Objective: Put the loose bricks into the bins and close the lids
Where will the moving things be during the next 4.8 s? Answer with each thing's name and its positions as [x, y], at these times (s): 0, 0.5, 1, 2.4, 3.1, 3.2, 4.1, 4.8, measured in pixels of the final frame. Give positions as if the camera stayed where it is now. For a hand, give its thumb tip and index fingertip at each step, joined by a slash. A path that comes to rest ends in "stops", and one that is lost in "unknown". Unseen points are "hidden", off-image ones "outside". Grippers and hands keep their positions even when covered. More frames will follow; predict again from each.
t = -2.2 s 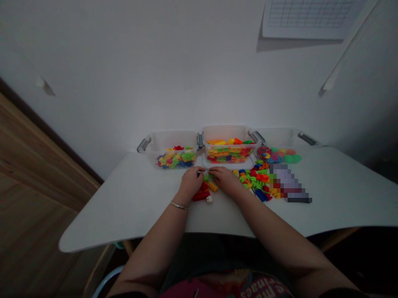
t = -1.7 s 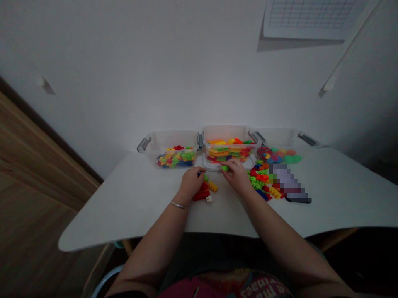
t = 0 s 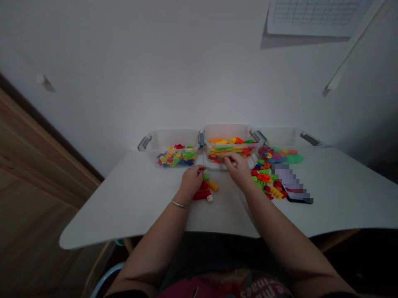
yellow brick: [214, 186] [220, 180] [222, 178] [236, 141] hidden hidden hidden hidden
small lime green brick: [206, 177] [206, 177] [206, 177] [206, 177] [208, 176] [211, 177] [240, 144] hidden
right hand: [225, 159]/[220, 158] [220, 183]/[215, 178] [225, 176]/[219, 176] [236, 140]/[234, 142] [213, 181]/[206, 176] [215, 180]/[209, 175] [241, 143]/[238, 143] [249, 145]/[243, 141]

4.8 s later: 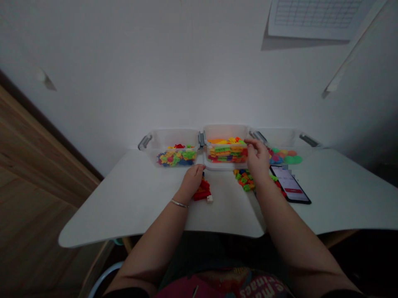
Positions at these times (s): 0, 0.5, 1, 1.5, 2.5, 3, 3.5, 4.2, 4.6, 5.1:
blue brick: [203, 175] [205, 173] [216, 174] [238, 153] [243, 141] [243, 143] hidden hidden hidden hidden
long red brick: [205, 184] [205, 184] [205, 184] [205, 184] [205, 184] [205, 184] [205, 184] [215, 171] [243, 142] [241, 143]
left hand: [200, 167]/[207, 169] [199, 165]/[201, 161] [202, 165]/[203, 162] [201, 166]/[204, 165] [197, 167]/[202, 170] [197, 167]/[203, 170] [198, 163]/[204, 165] [201, 165]/[206, 166] [201, 169]/[204, 168] [200, 170]/[204, 169]
right hand: [250, 145]/[244, 141] [216, 180]/[202, 174] [217, 178]/[214, 178] [236, 155]/[232, 149] [248, 141]/[240, 137] [241, 143]/[237, 139] [210, 177]/[206, 170] [217, 173]/[215, 168] [252, 140]/[246, 139] [245, 141]/[241, 142]

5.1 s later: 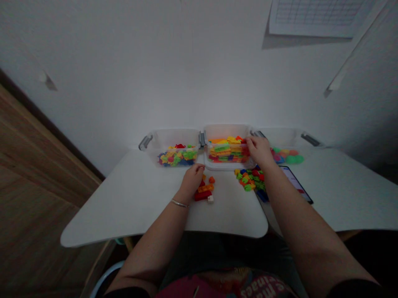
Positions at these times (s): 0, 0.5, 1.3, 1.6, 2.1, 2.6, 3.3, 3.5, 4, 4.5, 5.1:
small orange brick: [211, 180] [211, 180] [220, 175] [223, 174] [246, 140] [246, 142] hidden hidden hidden hidden hidden
long yellow-orange brick: [206, 188] [206, 188] [206, 188] [206, 188] [206, 188] [206, 188] [206, 188] [206, 188] [209, 185] [215, 182] [236, 135]
left hand: [201, 168]/[206, 168] [203, 166]/[207, 165] [203, 166]/[208, 165] [205, 166]/[208, 165] [203, 167]/[206, 166] [202, 168]/[206, 167] [204, 165]/[208, 164] [201, 163]/[203, 159] [203, 165]/[207, 165] [204, 166]/[208, 166] [199, 166]/[204, 167]
right hand: [247, 140]/[243, 141] [237, 154]/[232, 151] [223, 177]/[218, 175] [226, 177]/[220, 173] [245, 141]/[244, 139] [245, 140]/[244, 144] [223, 164]/[217, 164] [216, 179]/[209, 180] [214, 184]/[210, 180] [220, 184]/[216, 181] [241, 137]/[238, 135]

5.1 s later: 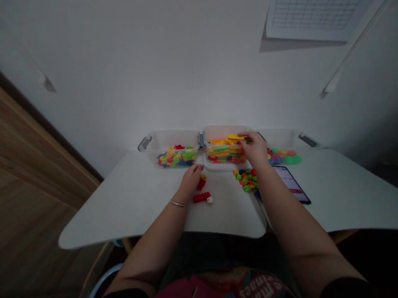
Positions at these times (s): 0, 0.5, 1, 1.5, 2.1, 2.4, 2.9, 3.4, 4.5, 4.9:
long yellow-orange brick: [236, 137] [229, 142] hidden hidden hidden hidden hidden hidden hidden hidden
small yellow brick: [203, 178] [203, 178] [203, 178] [214, 174] [221, 169] [242, 139] [238, 144] hidden hidden hidden
short red brick: [201, 185] [201, 185] [201, 185] [201, 185] [201, 185] [201, 185] [201, 185] [201, 185] [219, 178] [220, 178]
right hand: [241, 140]/[237, 137] [231, 149]/[228, 140] [215, 174]/[209, 171] [215, 177]/[211, 176] [219, 171]/[218, 169] [241, 142]/[240, 141] [234, 146]/[232, 141] [221, 170]/[218, 159] [221, 181]/[217, 178] [219, 179]/[220, 179]

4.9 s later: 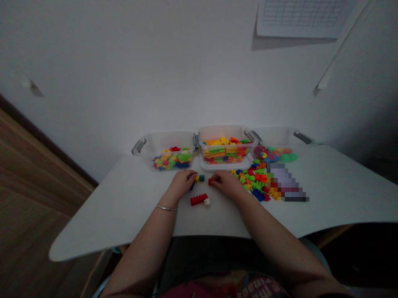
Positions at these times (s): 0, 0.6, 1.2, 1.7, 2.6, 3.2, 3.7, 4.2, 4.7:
short red brick: [212, 180] [230, 143] hidden hidden hidden hidden hidden hidden hidden
small dark green brick: [201, 178] [201, 178] [201, 178] [201, 178] [211, 179] [242, 140] hidden hidden hidden
right hand: [212, 182]/[212, 182] [226, 144]/[224, 144] [232, 153]/[229, 144] [207, 181]/[198, 176] [215, 182]/[207, 176] [240, 140]/[241, 137] [243, 146]/[242, 138] [204, 178]/[198, 177] [203, 183]/[200, 179]

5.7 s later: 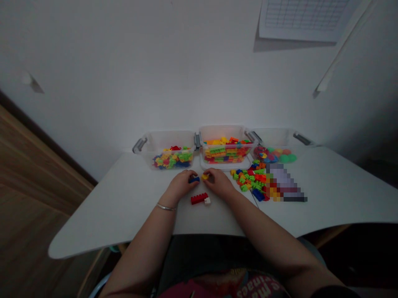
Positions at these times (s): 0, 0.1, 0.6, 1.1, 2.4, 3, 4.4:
small yellow brick: [205, 176] [209, 169] [246, 137] hidden hidden hidden hidden
dark blue brick: [194, 179] [193, 179] [191, 177] [193, 176] [208, 172] [212, 144] hidden
long red brick with white block: [200, 199] [200, 199] [200, 199] [200, 199] [200, 199] [200, 199] [210, 182]
left hand: [197, 182]/[197, 176] [196, 182]/[197, 177] [191, 181]/[196, 175] [193, 181]/[197, 172] [198, 180]/[202, 174] [196, 179]/[199, 178] [191, 175]/[194, 173]
right hand: [206, 180]/[203, 175] [211, 172]/[208, 166] [251, 139]/[249, 137] [242, 145]/[241, 142] [210, 174]/[213, 172] [217, 149]/[214, 146] [209, 186]/[205, 181]

